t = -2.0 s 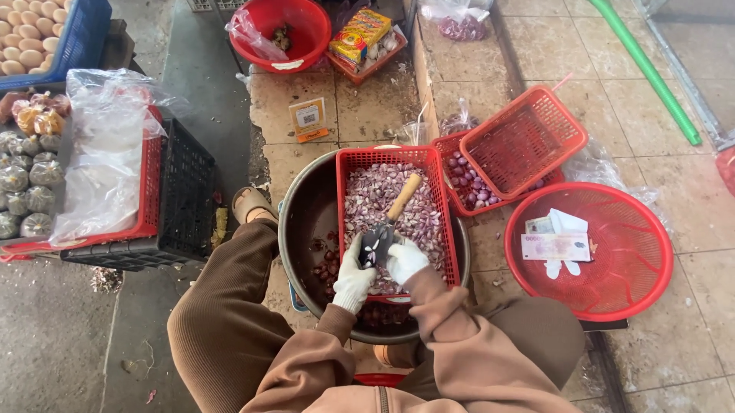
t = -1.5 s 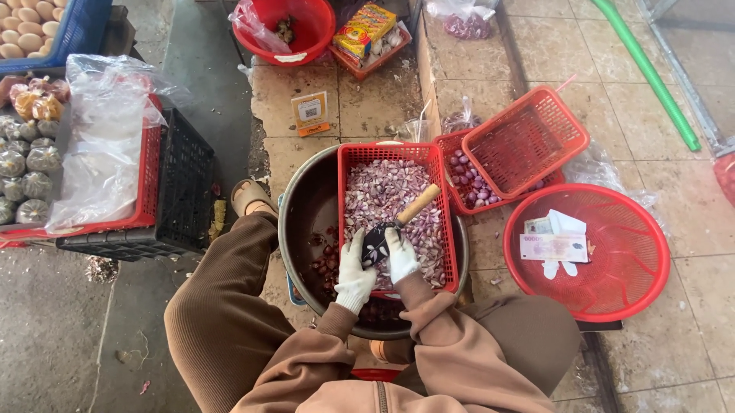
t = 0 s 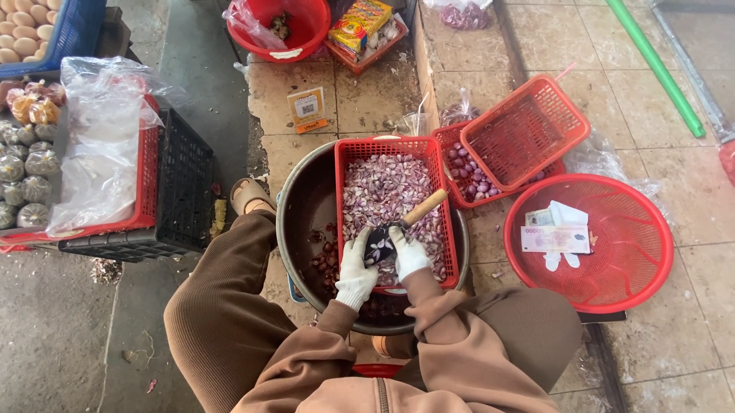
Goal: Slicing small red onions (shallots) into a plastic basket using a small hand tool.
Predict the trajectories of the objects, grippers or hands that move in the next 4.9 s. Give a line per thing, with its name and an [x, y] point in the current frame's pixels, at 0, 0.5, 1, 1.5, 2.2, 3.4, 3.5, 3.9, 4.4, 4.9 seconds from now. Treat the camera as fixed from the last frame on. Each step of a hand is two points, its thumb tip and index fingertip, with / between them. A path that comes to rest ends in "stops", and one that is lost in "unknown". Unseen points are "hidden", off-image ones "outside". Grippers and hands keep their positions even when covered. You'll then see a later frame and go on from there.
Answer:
slicer with dark blade and wooden handle: [401, 225] [399, 228] [398, 224] [396, 224] [358, 208] [365, 207] [364, 206] [366, 200] [393, 219] [399, 227]
left hand: [370, 267]/[367, 229] [365, 264]/[364, 229] [365, 264]/[365, 227] [363, 264]/[360, 226] [349, 255]/[335, 224] [354, 255]/[341, 224] [353, 253]/[340, 222] [373, 255]/[352, 218] [370, 266]/[365, 228] [366, 265]/[362, 231]
right hand: [383, 225]/[387, 238] [380, 229]/[394, 243] [383, 227]/[389, 245] [380, 238]/[391, 247] [392, 194]/[387, 183] [396, 181]/[395, 171] [401, 178]/[401, 163] [390, 202]/[401, 175] [385, 215]/[387, 225] [388, 225]/[395, 221]

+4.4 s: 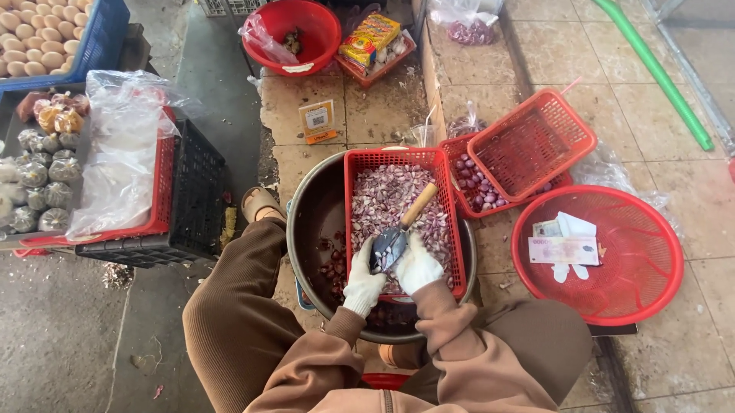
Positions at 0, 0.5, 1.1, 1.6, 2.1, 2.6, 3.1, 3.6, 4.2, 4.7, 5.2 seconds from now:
slicer with dark blade and wooden handle: [402, 227] [408, 235] [404, 235] [406, 237] [388, 227] [364, 214] [384, 217] [357, 208] [380, 217] [402, 227] [403, 227]
left hand: [380, 273]/[374, 236] [375, 272]/[372, 239] [376, 274]/[371, 239] [376, 277]/[374, 241] [367, 269]/[355, 237] [359, 259]/[342, 233] [377, 257]/[362, 226] [365, 253]/[342, 222] [373, 262]/[357, 229] [371, 270]/[369, 233] [378, 270]/[368, 235]
right hand: [395, 223]/[397, 233] [397, 233]/[404, 230] [388, 236]/[400, 245] [386, 236]/[396, 243] [387, 266]/[394, 246] [387, 208]/[384, 204] [387, 227]/[383, 223] [390, 220]/[385, 215] [379, 239]/[380, 233] [397, 231]/[394, 244] [387, 232]/[397, 243]

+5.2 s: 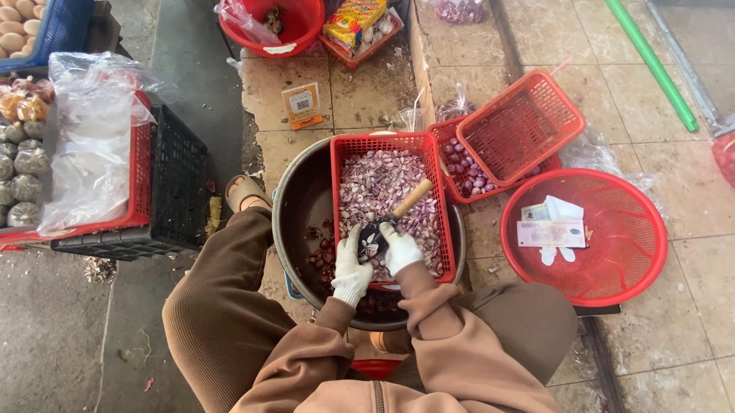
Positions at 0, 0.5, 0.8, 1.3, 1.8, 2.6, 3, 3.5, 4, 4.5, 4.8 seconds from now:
slicer with dark blade and wooden handle: [392, 217] [395, 223] [390, 221] [371, 210] [390, 216] [392, 218] [371, 202] [346, 190] [357, 194] [379, 209] [388, 213]
left hand: [367, 261]/[356, 226] [370, 261]/[360, 228] [367, 256]/[355, 227] [355, 253]/[338, 222] [375, 263]/[363, 224] [371, 259]/[358, 225] [352, 251]/[341, 215] [338, 238]/[319, 206] [351, 243]/[332, 208] [363, 253]/[354, 218] [366, 259]/[357, 222]
right hand: [375, 222]/[387, 233] [386, 226]/[388, 237] [376, 228]/[386, 242] [396, 224]/[393, 218] [389, 231]/[385, 224] [373, 225]/[388, 231] [378, 239]/[391, 216] [361, 227]/[361, 222] [361, 217]/[362, 212] [379, 222]/[381, 211] [393, 210]/[387, 213]

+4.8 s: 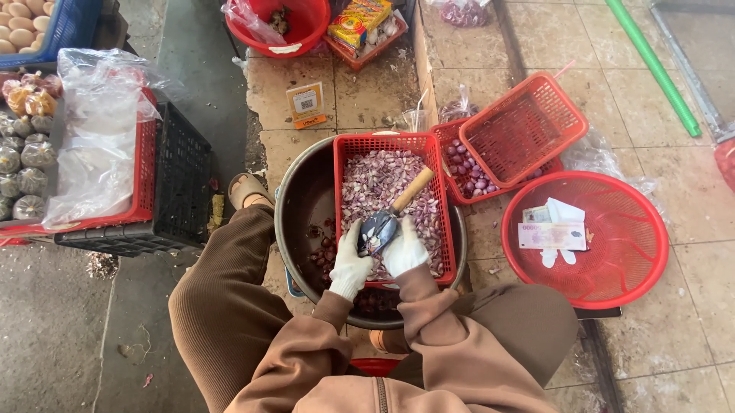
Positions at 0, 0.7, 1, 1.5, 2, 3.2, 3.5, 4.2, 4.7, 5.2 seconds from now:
slicer with dark blade and wooden handle: [392, 211] [401, 219] [403, 220] [401, 219] [364, 201] [398, 213] [398, 214] [397, 218] [373, 207] [386, 207]
left hand: [369, 256]/[360, 219] [372, 244]/[364, 230] [376, 251]/[365, 228] [371, 254]/[362, 223] [355, 251]/[334, 218] [368, 254]/[359, 223] [368, 258]/[357, 220] [366, 256]/[353, 220] [358, 249]/[338, 220] [370, 254]/[357, 217]
right hand: [397, 208]/[391, 211] [386, 222]/[393, 238] [385, 222]/[392, 236] [387, 224]/[397, 241] [388, 208]/[385, 197] [380, 218]/[381, 226] [388, 219]/[391, 229] [376, 230]/[383, 239] [401, 216]/[404, 212] [395, 217]/[395, 213]

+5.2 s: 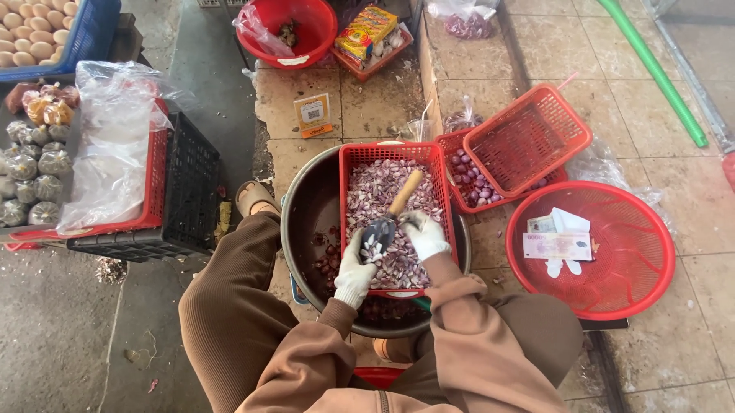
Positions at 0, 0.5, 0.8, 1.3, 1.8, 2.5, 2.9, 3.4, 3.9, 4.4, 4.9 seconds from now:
slicer with dark blade and wooden handle: [390, 216] [405, 223] [408, 226] [406, 227] [405, 226] [385, 219] [380, 216] [389, 215] [402, 223] [403, 222] [380, 212]
left hand: [375, 262]/[362, 225] [385, 263]/[378, 228] [380, 259]/[370, 232] [375, 271]/[371, 232] [375, 269]/[370, 231] [360, 231]/[353, 240] [359, 251]/[348, 229] [374, 264]/[365, 228] [370, 260]/[364, 227] [370, 245]/[365, 233] [358, 253]/[347, 224]
right hand: [400, 226]/[400, 222] [408, 226]/[406, 234] [399, 232]/[399, 246] [396, 234]/[397, 238] [387, 234]/[399, 245] [385, 252]/[391, 251] [413, 227]/[411, 220] [386, 230]/[387, 225] [389, 228]/[393, 241] [380, 230]/[396, 242] [420, 225]/[418, 216]

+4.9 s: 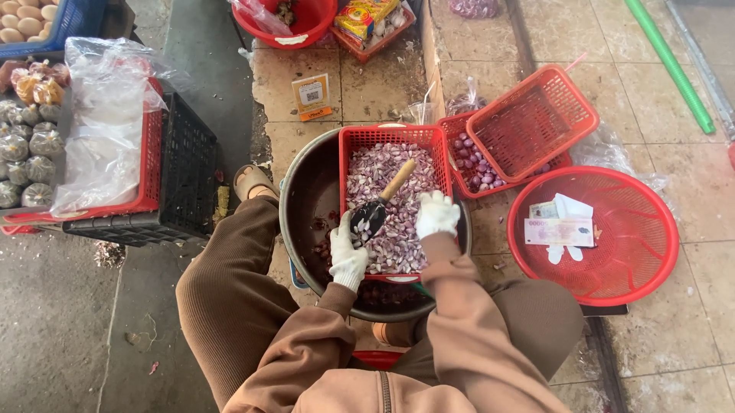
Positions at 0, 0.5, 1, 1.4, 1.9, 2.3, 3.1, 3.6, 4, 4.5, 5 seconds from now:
slicer with dark blade and wooden handle: [381, 201] [400, 207] [408, 215] [404, 213] [404, 213] [403, 216] [378, 202] [386, 204] [408, 213] [404, 213] [401, 213]
left hand: [358, 243]/[347, 213] [373, 252]/[366, 212] [373, 250]/[372, 220] [372, 256]/[366, 217] [370, 245]/[365, 220] [370, 244]/[367, 222] [359, 244]/[343, 214] [373, 245]/[361, 215] [376, 242]/[369, 218] [370, 260]/[367, 219] [373, 243]/[364, 221]
right hand: [421, 214]/[419, 205] [398, 214]/[396, 205] [399, 217]/[400, 225] [393, 218]/[395, 232] [380, 218]/[395, 229] [390, 215]/[391, 227] [424, 215]/[423, 206] [387, 228]/[389, 219] [394, 219]/[394, 231] [400, 218]/[392, 233] [382, 222]/[392, 233]

